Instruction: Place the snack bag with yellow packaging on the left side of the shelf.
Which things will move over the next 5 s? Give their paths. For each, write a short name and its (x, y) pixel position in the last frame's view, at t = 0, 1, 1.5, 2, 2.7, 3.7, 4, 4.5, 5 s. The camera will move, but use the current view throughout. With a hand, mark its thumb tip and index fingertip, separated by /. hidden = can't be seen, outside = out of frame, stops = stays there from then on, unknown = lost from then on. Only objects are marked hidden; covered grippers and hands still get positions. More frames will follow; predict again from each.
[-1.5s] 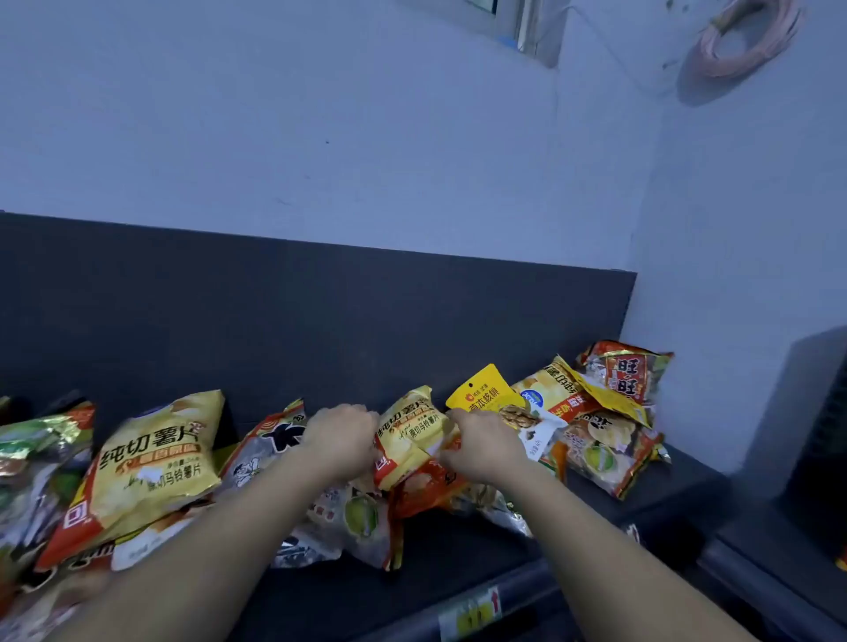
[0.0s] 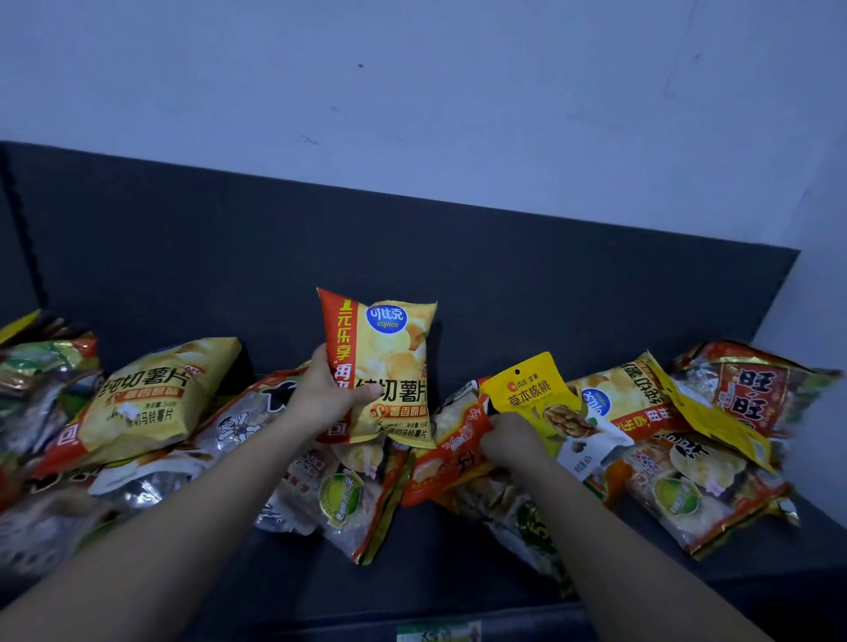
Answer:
yellow potato chip bag: (381, 371) (339, 383) (333, 397) (246, 332) outside outside outside outside outside
red snack bag with cow cartoon: (450, 450) (437, 429) (435, 421) (363, 331) outside outside (41, 340) stops
left hand: (384, 386)/(347, 347) (336, 413)/(298, 362) (336, 430)/(293, 376) (243, 368)/(191, 321) outside outside outside outside outside
right hand: (484, 439)/(480, 446) (436, 418)/(429, 415) (473, 423)/(462, 424) (406, 278)/(390, 253) (27, 244)/outside outside outside outside outside

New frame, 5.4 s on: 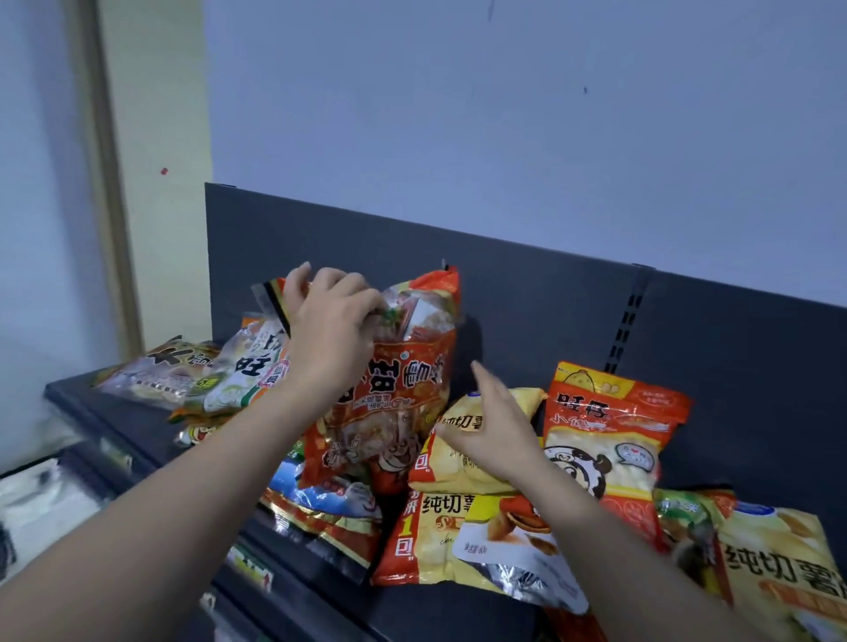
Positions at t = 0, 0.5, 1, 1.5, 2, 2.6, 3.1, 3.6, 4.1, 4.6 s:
red snow rice cracker bag: (377, 381) (364, 386) (400, 355) (404, 369) (471, 334) (802, 414) outside hidden hidden hidden
orange and white rice cracker bag: (249, 368) (249, 368) (277, 370) (273, 370) (326, 331) (542, 355) outside outside outside outside
left hand: (364, 312)/(375, 316) (357, 320)/(370, 314) (284, 374)/(261, 369) (285, 373)/(288, 381) (310, 301)/(312, 316) (588, 325)/(583, 345) outside unknown
right hand: (431, 425)/(472, 357) (371, 375)/(412, 302) (415, 344)/(469, 338) (437, 345)/(458, 359) (506, 322)/(520, 350) outside unknown

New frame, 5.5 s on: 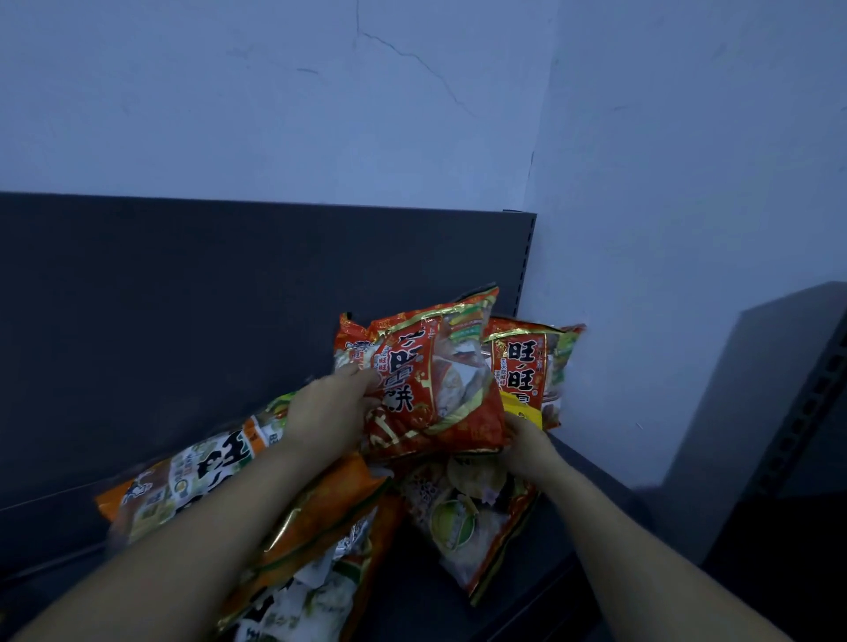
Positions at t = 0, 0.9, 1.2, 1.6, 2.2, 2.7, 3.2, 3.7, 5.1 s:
red snow rice cracker bag: (421, 380) (416, 427) (431, 455) stops
yellow pecan pouch: (520, 412) (448, 283) (379, 323) (396, 342) (411, 342) (402, 344) (397, 364) (296, 339) hidden
red snack bag with bee cartoon: hidden hidden hidden (531, 454) (525, 479) (542, 443) (570, 336) (479, 287) hidden
left hand: (381, 388)/(378, 386) (427, 348)/(396, 314) (439, 362)/(427, 339) (385, 353)/(381, 344) (392, 355)/(393, 350) (388, 356)/(385, 349) (391, 373)/(389, 368) (311, 347)/(306, 344) unknown
right hand: (478, 452)/(477, 422) (509, 311)/(486, 292) (419, 357)/(412, 336) (541, 392)/(533, 398) (512, 449)/(530, 464) (573, 420)/(571, 424) (635, 332)/(639, 340) (547, 309)/(548, 331) unknown

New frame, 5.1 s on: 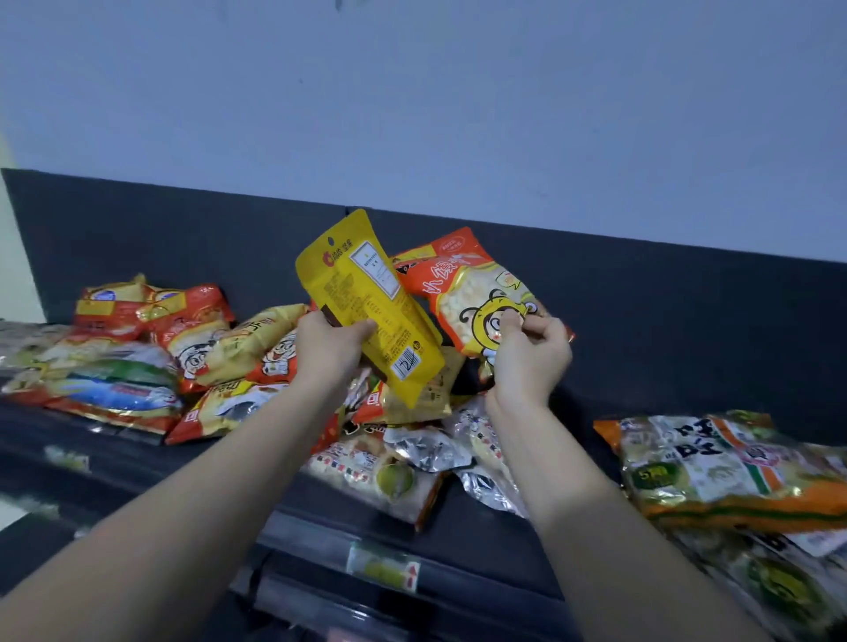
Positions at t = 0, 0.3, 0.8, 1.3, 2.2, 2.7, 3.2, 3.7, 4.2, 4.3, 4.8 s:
yellow pecan pouch: (368, 304) (251, 283) (189, 258) (176, 241) (138, 315) (115, 305) (136, 308) hidden hidden hidden hidden
red snack bag with bee cartoon: (474, 294) (387, 284) (327, 280) (288, 308) (259, 310) (262, 312) (262, 312) hidden hidden hidden hidden
left hand: (371, 319)/(369, 312) (273, 300)/(266, 298) (202, 271)/(205, 269) (156, 245)/(170, 256) (170, 340)/(182, 315) (193, 296)/(203, 301) (320, 302)/(330, 287) (484, 381)/(492, 362) (648, 442)/(646, 436) (682, 454)/(681, 442) (813, 454)/(820, 444)
right hand: (510, 309)/(517, 321) (412, 293)/(414, 303) (344, 280)/(344, 287) (303, 284)/(304, 288) (250, 287)/(282, 271) (268, 287)/(299, 281) (384, 334)/(409, 316) (567, 444)/(603, 427) (780, 552)/(820, 532) (804, 561)/outside outside

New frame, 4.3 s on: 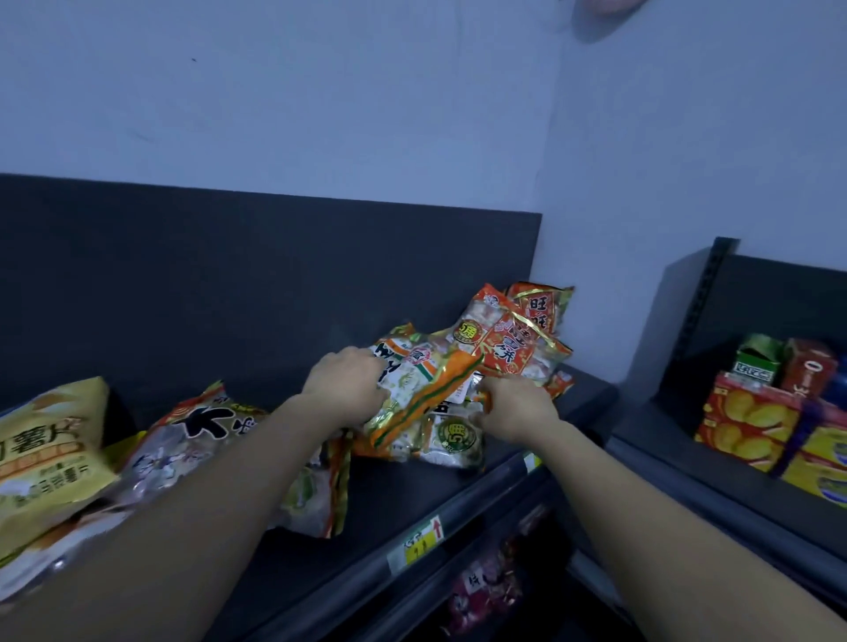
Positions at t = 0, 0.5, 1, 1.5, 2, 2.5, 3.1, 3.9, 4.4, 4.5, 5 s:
red snow rice cracker bag: (506, 338) (506, 338) (508, 331) (548, 287) (553, 315) stops
yellow potato chip bag: hidden hidden hidden (491, 336) (475, 336) (483, 323) (459, 310) (468, 316) (471, 319) stops
left hand: (386, 382)/(380, 372) (444, 341)/(444, 332) (483, 335)/(458, 327) (530, 305)/(512, 285) (509, 335)/(505, 320) (482, 323)/(476, 305) (441, 317)/(453, 276) (421, 353)/(403, 354) (408, 367)/(412, 363) (418, 368)/(430, 353) (426, 367)/(433, 364)
right hand: (467, 414)/(479, 390) (497, 379)/(511, 366) (506, 377)/(521, 339) (529, 338)/(560, 292) (526, 347)/(534, 327) (520, 345)/(528, 322) (475, 324)/(484, 301) (482, 338)/(503, 326) (485, 342)/(505, 330) stops

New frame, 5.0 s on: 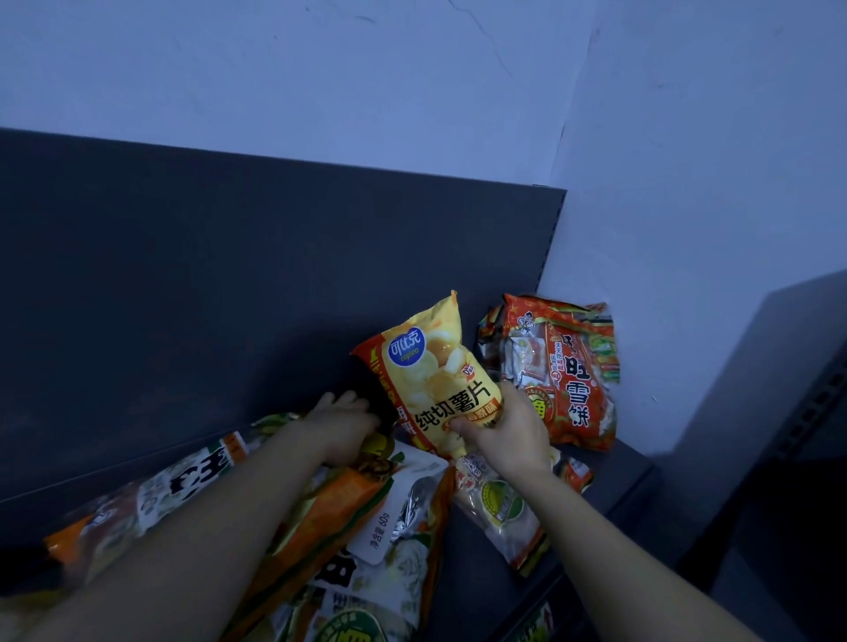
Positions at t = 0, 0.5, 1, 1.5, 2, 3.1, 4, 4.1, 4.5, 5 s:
yellow potato chip bag: (430, 375) (463, 318) (438, 286) (153, 354) hidden hidden hidden hidden hidden hidden
yellow and white walnut pouch: (390, 477) (393, 389) (264, 402) outside hidden hidden hidden hidden hidden hidden
left hand: (352, 441)/(371, 429) (363, 334)/(355, 347) (195, 324)/(189, 324) outside unknown
right hand: (448, 420)/(483, 397) (468, 373)/(500, 364) (440, 347)/(471, 340) (182, 455)/(251, 398) unknown

